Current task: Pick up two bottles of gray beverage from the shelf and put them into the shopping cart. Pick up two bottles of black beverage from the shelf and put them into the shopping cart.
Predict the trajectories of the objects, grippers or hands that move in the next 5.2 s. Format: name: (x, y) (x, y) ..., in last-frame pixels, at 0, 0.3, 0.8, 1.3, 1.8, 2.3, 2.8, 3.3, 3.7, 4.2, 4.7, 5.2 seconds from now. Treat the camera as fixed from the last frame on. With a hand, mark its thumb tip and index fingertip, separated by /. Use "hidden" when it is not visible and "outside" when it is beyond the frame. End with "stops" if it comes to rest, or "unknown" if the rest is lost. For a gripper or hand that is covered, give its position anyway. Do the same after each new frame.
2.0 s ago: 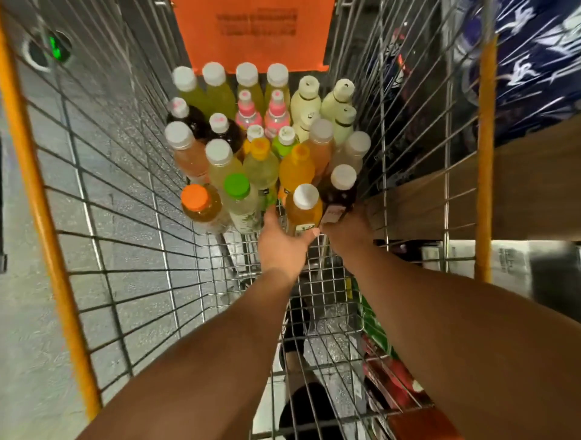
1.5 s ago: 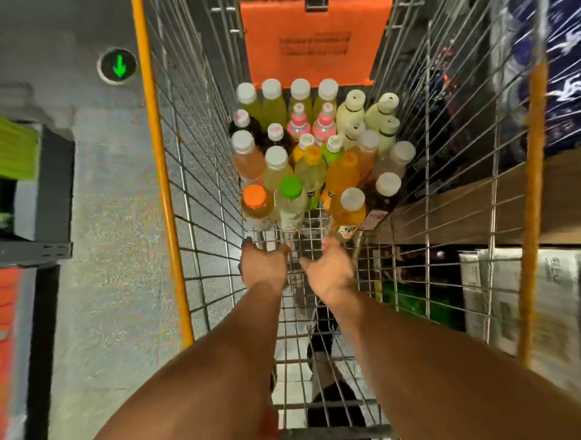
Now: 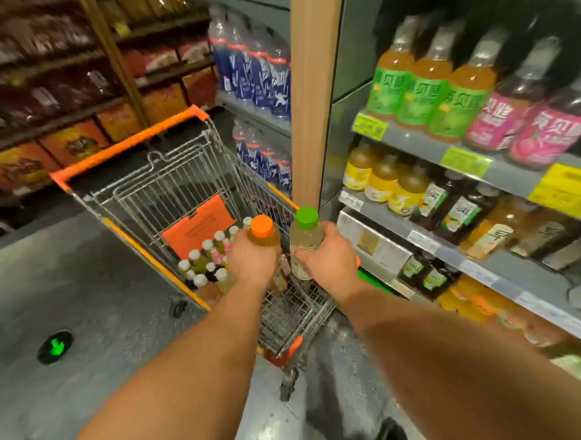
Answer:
amber tea bottle with orange cap: (265, 243) (380, 251) outside outside outside outside outside outside outside stops
pale tea bottle with green cap: (305, 241) (432, 265) outside outside outside outside outside outside outside stops
left hand: (278, 239)/(264, 239) (410, 260)/(378, 239) outside outside outside outside outside outside outside outside outside (428, 406)/(369, 389)
right hand: (294, 242)/(313, 230) (419, 273)/(440, 257) outside outside outside outside outside outside outside outside outside (448, 426)/(450, 381)

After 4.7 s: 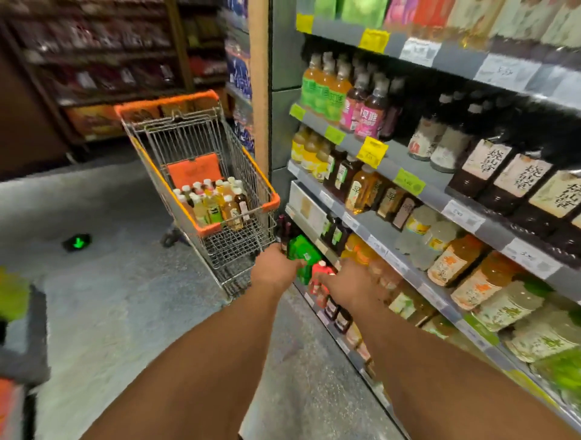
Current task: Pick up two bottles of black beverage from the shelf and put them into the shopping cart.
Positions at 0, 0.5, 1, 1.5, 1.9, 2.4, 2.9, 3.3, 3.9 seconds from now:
amber tea bottle with white cap: (232, 214) (232, 214) (232, 214) (232, 214) (232, 214) (230, 212) (221, 200) (216, 161) (283, 172)
dark tea bottle with white cap: (242, 206) (242, 206) (242, 206) (242, 206) (242, 206) (241, 205) (233, 189) (233, 162) (313, 203)
left hand: (307, 261)/(292, 257) (245, 223)/(224, 217) (236, 181)/(216, 183) (227, 190)/(211, 197) (233, 209)/(224, 212) (235, 209)/(225, 208) (222, 199)/(216, 196) (214, 163)/(215, 155) (276, 176)/(287, 162)
right hand: (316, 273)/(338, 269) (248, 230)/(267, 226) (245, 184)/(260, 182) (242, 189)/(250, 189) (243, 205)/(249, 205) (238, 208)/(242, 201) (226, 188)/(234, 185) (225, 165)/(235, 156) (300, 204)/(319, 190)

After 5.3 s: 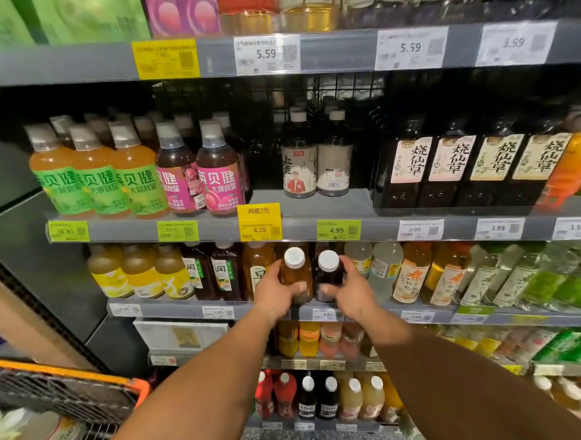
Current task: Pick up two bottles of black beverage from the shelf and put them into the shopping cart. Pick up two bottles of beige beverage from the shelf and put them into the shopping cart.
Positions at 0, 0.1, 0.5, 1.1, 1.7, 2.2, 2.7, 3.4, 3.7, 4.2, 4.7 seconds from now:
left hand: (306, 287)/(289, 264) (304, 283)/(286, 264) (295, 265)/(278, 259) (286, 286)/(277, 286) (194, 409)/(162, 402) outside outside outside outside outside outside
right hand: (321, 290)/(334, 257) (320, 284)/(335, 257) (331, 271)/(339, 262) (341, 301)/(346, 294) (238, 399)/(258, 363) outside outside outside outside outside outside

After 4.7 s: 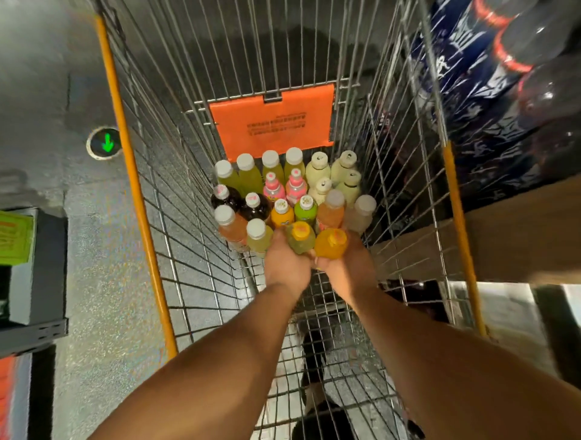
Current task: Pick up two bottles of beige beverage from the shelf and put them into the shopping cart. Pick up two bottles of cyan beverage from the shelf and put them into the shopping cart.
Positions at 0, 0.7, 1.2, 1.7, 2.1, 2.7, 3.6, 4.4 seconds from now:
left hand: (310, 249)/(296, 229) outside unknown

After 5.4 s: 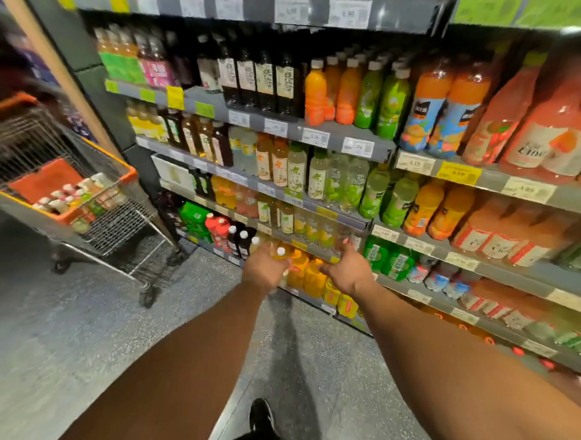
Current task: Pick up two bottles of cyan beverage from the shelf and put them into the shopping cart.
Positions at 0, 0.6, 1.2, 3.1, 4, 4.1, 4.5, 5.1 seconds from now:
pink C100 drink bottle: hidden hidden hidden (48, 220) (40, 173) (35, 159) (36, 123) (76, 125)
pale yellow C100 drink bottle: hidden hidden hidden (67, 215) (60, 162) (64, 153) (69, 116) (79, 128)
left hand: (292, 259)/(276, 249) (92, 278)/(79, 274) (65, 232)/(53, 232) (52, 214)/(46, 218) (43, 167)/(41, 169) (37, 155)/(35, 157) (39, 114)/(39, 116) (76, 117)/(84, 115)
right hand: (316, 264)/(339, 247) (103, 291)/(125, 266) (79, 233)/(94, 223) (62, 216)/(68, 210) (57, 165)/(53, 157) (57, 154)/(61, 150) (59, 111)/(75, 109) (71, 113)/(94, 116)

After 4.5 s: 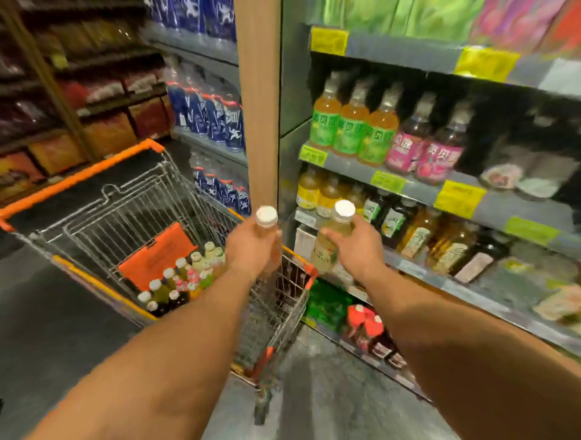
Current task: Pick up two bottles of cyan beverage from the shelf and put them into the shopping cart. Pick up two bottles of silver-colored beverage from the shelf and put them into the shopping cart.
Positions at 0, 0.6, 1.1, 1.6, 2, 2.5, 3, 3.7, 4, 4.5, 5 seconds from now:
pink C100 drink bottle: (268, 239) (560, 387) hidden hidden hidden hidden hidden outside outside outside outside
pale yellow C100 drink bottle: (332, 237) outside hidden hidden hidden hidden hidden outside outside outside outside
left hand: (280, 229)/(269, 226) (524, 324)/(494, 300) unknown
right hand: (322, 228)/(336, 222) outside unknown

